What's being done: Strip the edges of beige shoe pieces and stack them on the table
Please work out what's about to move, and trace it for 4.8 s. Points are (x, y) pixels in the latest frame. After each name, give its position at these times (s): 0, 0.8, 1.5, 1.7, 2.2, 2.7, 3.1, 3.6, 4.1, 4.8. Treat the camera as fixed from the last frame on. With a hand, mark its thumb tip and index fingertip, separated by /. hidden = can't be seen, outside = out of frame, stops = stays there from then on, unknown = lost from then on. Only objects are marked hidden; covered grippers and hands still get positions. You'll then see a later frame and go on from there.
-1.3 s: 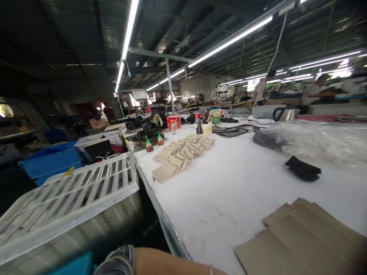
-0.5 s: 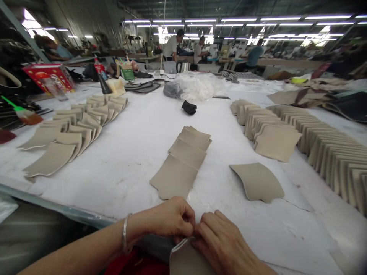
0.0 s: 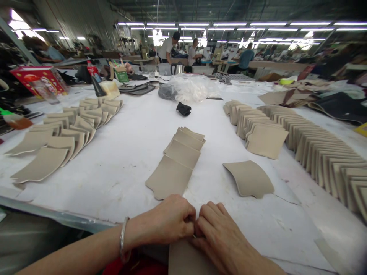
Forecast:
beige shoe piece: (188, 260) (186, 265) (186, 268) (187, 270) (187, 274) outside outside outside (193, 274) outside
left hand: (188, 226)/(184, 230) (188, 242)/(187, 247) (178, 244)/(180, 258) (179, 246)/(179, 263) (179, 248)/(181, 266) (191, 253)/(197, 260) (188, 253)/(195, 256) (181, 254)/(187, 262) (170, 199)/(170, 207) (194, 253)/(193, 266)
right hand: (191, 235)/(198, 236) (204, 247)/(207, 261) (202, 248)/(197, 254) (202, 248)/(197, 254) (202, 250)/(197, 260) (203, 251)/(199, 261) (203, 251)/(204, 263) (202, 254)/(202, 264) (204, 254)/(203, 262) (208, 264)/(204, 258)

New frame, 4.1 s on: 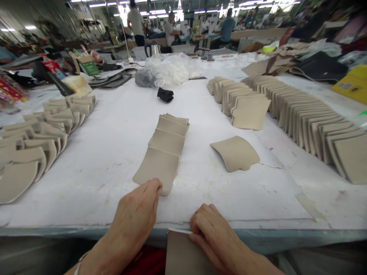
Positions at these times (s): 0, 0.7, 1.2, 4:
beige shoe piece: (187, 254) (191, 258) (194, 257) (264, 152)
left hand: (157, 190)/(159, 198) (186, 235)/(186, 247) (183, 233)/(187, 243) (157, 171)/(148, 150)
right hand: (197, 233)/(195, 241) (202, 241)/(196, 237) (202, 242)/(208, 241) (262, 138)/(262, 138)

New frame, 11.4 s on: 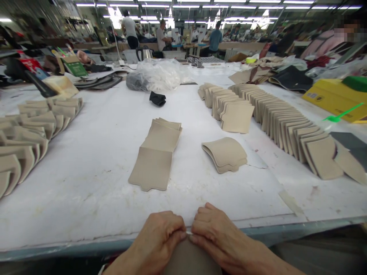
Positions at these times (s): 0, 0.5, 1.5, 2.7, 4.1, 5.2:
beige shoe piece: (190, 257) (184, 254) (245, 179) (224, 152) stops
beige shoe piece: (151, 169) (151, 169) (154, 170) (168, 218) (169, 239) (166, 233)
left hand: (182, 230)/(183, 244) (176, 231)/(175, 246) (148, 167)/(138, 153) (159, 205)/(163, 209) (162, 223)/(163, 223) (157, 208)/(161, 213)
right hand: (192, 234)/(198, 246) (183, 235)/(183, 238) (261, 165)/(269, 174) (182, 206)/(183, 208) (168, 218)/(174, 222) (179, 229)/(187, 246)

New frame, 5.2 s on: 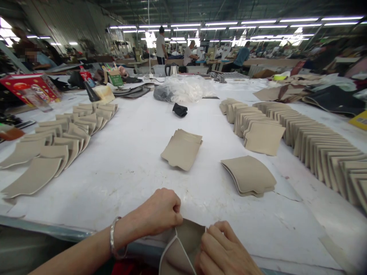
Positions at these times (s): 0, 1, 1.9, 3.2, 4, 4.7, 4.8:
beige shoe piece: (182, 249) (189, 262) (192, 273) (179, 274) outside outside outside
left hand: (175, 219)/(178, 225) (181, 241)/(181, 254) (189, 246)/(190, 259) (183, 235)/(179, 248) (177, 252)/(176, 267) (190, 255)/outside (190, 255)/outside
right hand: (198, 248)/(205, 271) (199, 237)/(197, 245) (203, 243)/(197, 255) (197, 253)/(192, 267) (203, 250)/(196, 261) (206, 266)/(202, 263) (211, 271)/(206, 263)

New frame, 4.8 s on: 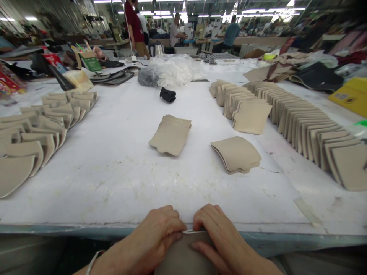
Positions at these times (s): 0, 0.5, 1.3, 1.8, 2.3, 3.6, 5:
left hand: (181, 231)/(183, 249) (180, 234)/(184, 250) (180, 233)/(187, 246) (180, 233)/(186, 244) (180, 232)/(187, 243) (180, 232)/(188, 243) (185, 231)/(188, 249)
right hand: (201, 241)/(196, 236) (198, 236)/(196, 236) (200, 230)/(196, 238) (199, 222)/(197, 232) (195, 227)/(192, 236) (204, 231)/(201, 237) (199, 239)/(198, 243)

